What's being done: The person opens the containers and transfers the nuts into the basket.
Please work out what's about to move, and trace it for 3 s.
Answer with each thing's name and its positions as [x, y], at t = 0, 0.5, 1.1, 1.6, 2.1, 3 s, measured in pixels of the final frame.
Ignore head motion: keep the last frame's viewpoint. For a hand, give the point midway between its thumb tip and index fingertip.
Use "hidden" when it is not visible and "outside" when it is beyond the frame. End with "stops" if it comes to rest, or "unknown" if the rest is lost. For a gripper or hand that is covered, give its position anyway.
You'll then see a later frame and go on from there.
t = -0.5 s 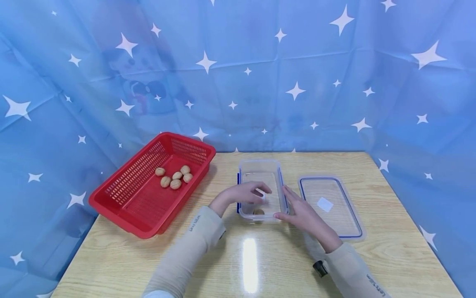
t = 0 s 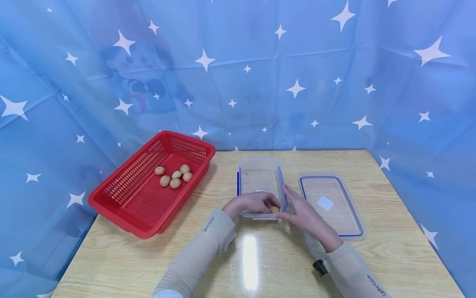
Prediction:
tan walnut: [274, 209] [279, 208] [271, 185] [225, 143] [173, 146] [159, 174]
left hand: [281, 211] [284, 209] [277, 184] [231, 142] [178, 144] [165, 172]

